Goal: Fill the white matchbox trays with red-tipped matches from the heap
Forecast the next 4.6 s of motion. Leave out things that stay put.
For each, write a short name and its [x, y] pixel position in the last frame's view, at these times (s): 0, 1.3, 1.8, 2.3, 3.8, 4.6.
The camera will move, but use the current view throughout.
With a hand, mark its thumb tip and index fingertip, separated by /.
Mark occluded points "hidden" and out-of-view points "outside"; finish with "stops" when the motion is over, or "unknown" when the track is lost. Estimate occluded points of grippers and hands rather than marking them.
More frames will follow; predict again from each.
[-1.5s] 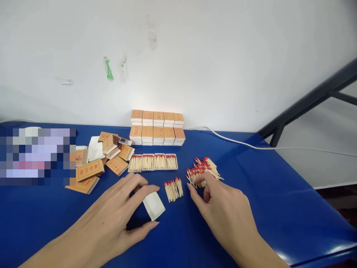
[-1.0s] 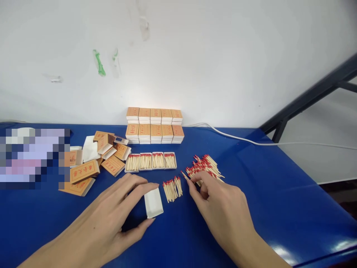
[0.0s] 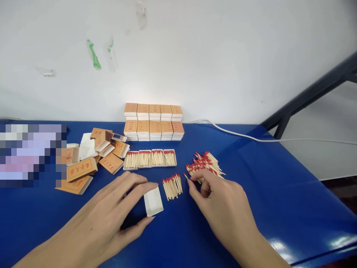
bunch of red-tipped matches: [172, 187] [172, 187] [172, 187] [172, 187] [171, 185] [185, 189]
left hand: [147, 209]/[157, 190] [146, 209]/[157, 187] [147, 209]/[158, 188] [147, 210]/[156, 190] [143, 204]/[150, 191] [147, 215]/[157, 189]
right hand: [195, 181]/[193, 185] [199, 176]/[197, 179] [199, 172]/[198, 181] [198, 170]/[199, 181] [177, 186]/[178, 192] [193, 192]/[191, 197]

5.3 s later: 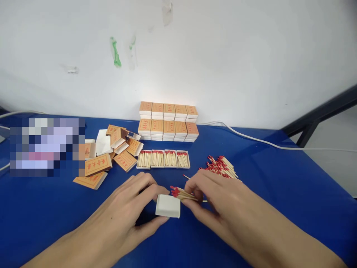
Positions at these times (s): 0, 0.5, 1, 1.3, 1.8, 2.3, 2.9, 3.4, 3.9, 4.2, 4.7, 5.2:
white matchbox tray: [168, 206] [165, 206] [164, 202] [168, 208] [167, 210] [170, 210] [177, 215] [177, 213] [176, 211] [176, 212] [173, 208] [165, 198]
bunch of red-tipped matches: [184, 194] [167, 205] [164, 202] [168, 207] [168, 208] [171, 208] [177, 213] [178, 212] [176, 212] [176, 213] [172, 209] [165, 198]
few red-tipped matches: hidden hidden [183, 190] [183, 190] [179, 190] [182, 178] [182, 185] [182, 187] [181, 200] [179, 201] [172, 204] hidden
left hand: [163, 212]/[171, 199] [163, 212]/[165, 204] [161, 205]/[164, 198] [163, 206]/[165, 201] [160, 208]/[165, 202] [162, 213]/[157, 207] [161, 214]/[170, 202] [161, 216]/[178, 212] [162, 217]/[171, 208] [162, 215]/[174, 208] [161, 211]/[171, 202] [158, 200]/[170, 192]
right hand: [187, 201]/[190, 206] [177, 207]/[174, 209] [178, 195]/[176, 193] [192, 183]/[193, 189] [189, 190]/[186, 196] [189, 183]/[189, 189] [184, 191]/[180, 190] [182, 192]/[178, 191] [183, 204]/[181, 208] [181, 205]/[180, 213] [178, 216]/[169, 220] [198, 194]/[199, 200]

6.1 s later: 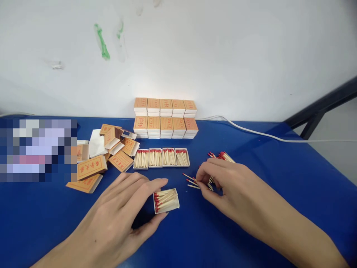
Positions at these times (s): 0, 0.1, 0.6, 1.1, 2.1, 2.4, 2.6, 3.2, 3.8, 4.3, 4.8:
white matchbox tray: [166, 201] [165, 200] [165, 200] [169, 209] [168, 208] [168, 208] [168, 208] [168, 208] [171, 209] [170, 207] [164, 203]
bunch of red-tipped matches: [166, 199] [165, 199] [165, 198] [165, 210] [165, 207] [165, 207] [165, 207] [165, 207] [171, 207] [171, 206] [163, 202]
few red-tipped matches: [192, 182] [193, 182] [187, 182] [161, 207] [171, 204] [172, 204] [173, 204] hidden hidden hidden hidden
red-tipped match: hidden hidden hidden [155, 210] [160, 199] [162, 194] [163, 191] [165, 190] hidden hidden hidden
red-tipped match: [193, 187] [193, 187] [193, 187] [193, 187] [193, 187] [193, 187] [193, 187] [193, 187] [189, 182] [187, 187] [166, 200]
left hand: [157, 202]/[167, 183] [157, 204]/[166, 183] [155, 203]/[166, 181] [159, 209]/[169, 184] [158, 205]/[162, 193] [152, 199]/[161, 200] [150, 195]/[160, 190] [152, 189]/[154, 195] [166, 218]/[173, 194] [163, 211]/[163, 179] [159, 210]/[156, 176]
right hand: [201, 178]/[202, 189] [199, 178]/[200, 187] [197, 182]/[195, 191] [173, 205]/[171, 210] [173, 203]/[169, 212] [176, 204]/[173, 213] [176, 202]/[174, 210] [192, 181]/[193, 190] [194, 182]/[195, 190] [190, 184]/[189, 189] [172, 203]/[164, 206]

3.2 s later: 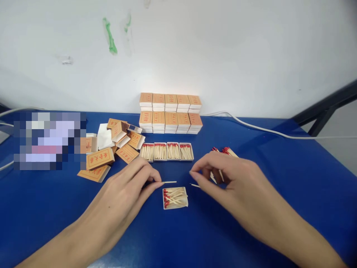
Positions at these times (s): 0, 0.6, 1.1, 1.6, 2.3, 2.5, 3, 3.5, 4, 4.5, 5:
white matchbox tray: [175, 198] [175, 198] [175, 195] [169, 192] [170, 196] [168, 192] [169, 191] [176, 197] [173, 195] stops
bunch of red-tipped matches: [175, 197] [175, 197] [175, 195] [168, 192] [170, 195] [168, 192] [168, 190] [174, 196] [172, 194] stops
red-tipped match: [195, 185] [193, 173] [192, 176] [172, 187] hidden hidden hidden hidden hidden hidden hidden
red-tipped match: hidden hidden hidden hidden hidden hidden hidden [205, 170] [204, 177] [203, 185] [203, 185]
left hand: [157, 180]/[159, 185] [170, 207]/[178, 185] [167, 200]/[168, 170] [164, 198]/[162, 167] [160, 200]/[169, 169] [157, 196]/[166, 168] [159, 198]/[167, 167] [163, 202]/[170, 171] stops
right hand: [195, 174]/[196, 182] [197, 175]/[198, 182] [194, 176]/[193, 180] [177, 192]/[169, 194] [201, 163]/[196, 163] [209, 164]/[209, 168] [214, 172]/[214, 178] [213, 170]/[214, 179] [211, 170]/[213, 178] [213, 168]/[214, 174] [214, 166]/[214, 173]

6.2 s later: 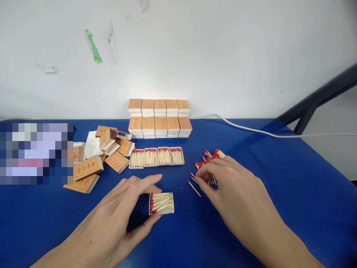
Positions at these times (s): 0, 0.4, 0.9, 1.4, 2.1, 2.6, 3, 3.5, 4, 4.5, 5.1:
red-tipped match: [195, 179] [194, 187] [194, 187] [194, 187] hidden hidden hidden hidden hidden hidden hidden
red-tipped match: hidden hidden [211, 185] [203, 179] [196, 182] hidden hidden hidden hidden hidden hidden
right hand: [201, 174]/[201, 184] [207, 176]/[210, 185] [215, 184]/[225, 198] [214, 182]/[219, 192] [200, 180]/[211, 195] [209, 175]/[203, 183] [198, 174]/[203, 184] [206, 175]/[204, 181] [201, 181]/[205, 192] [200, 166]/[199, 173] [201, 170]/[203, 176]

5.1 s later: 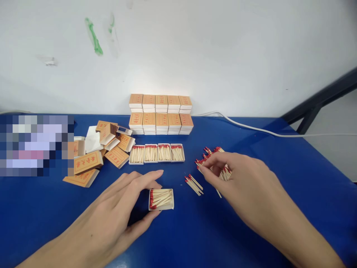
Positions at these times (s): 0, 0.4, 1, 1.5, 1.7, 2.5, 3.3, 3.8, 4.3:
right hand: [201, 168]/[203, 173] [209, 173]/[206, 177] [208, 174]/[205, 179] [199, 179]/[203, 190] [206, 174]/[202, 179] [204, 179]/[202, 188] [212, 174]/[206, 181] [205, 177]/[203, 187] [205, 175]/[205, 184]

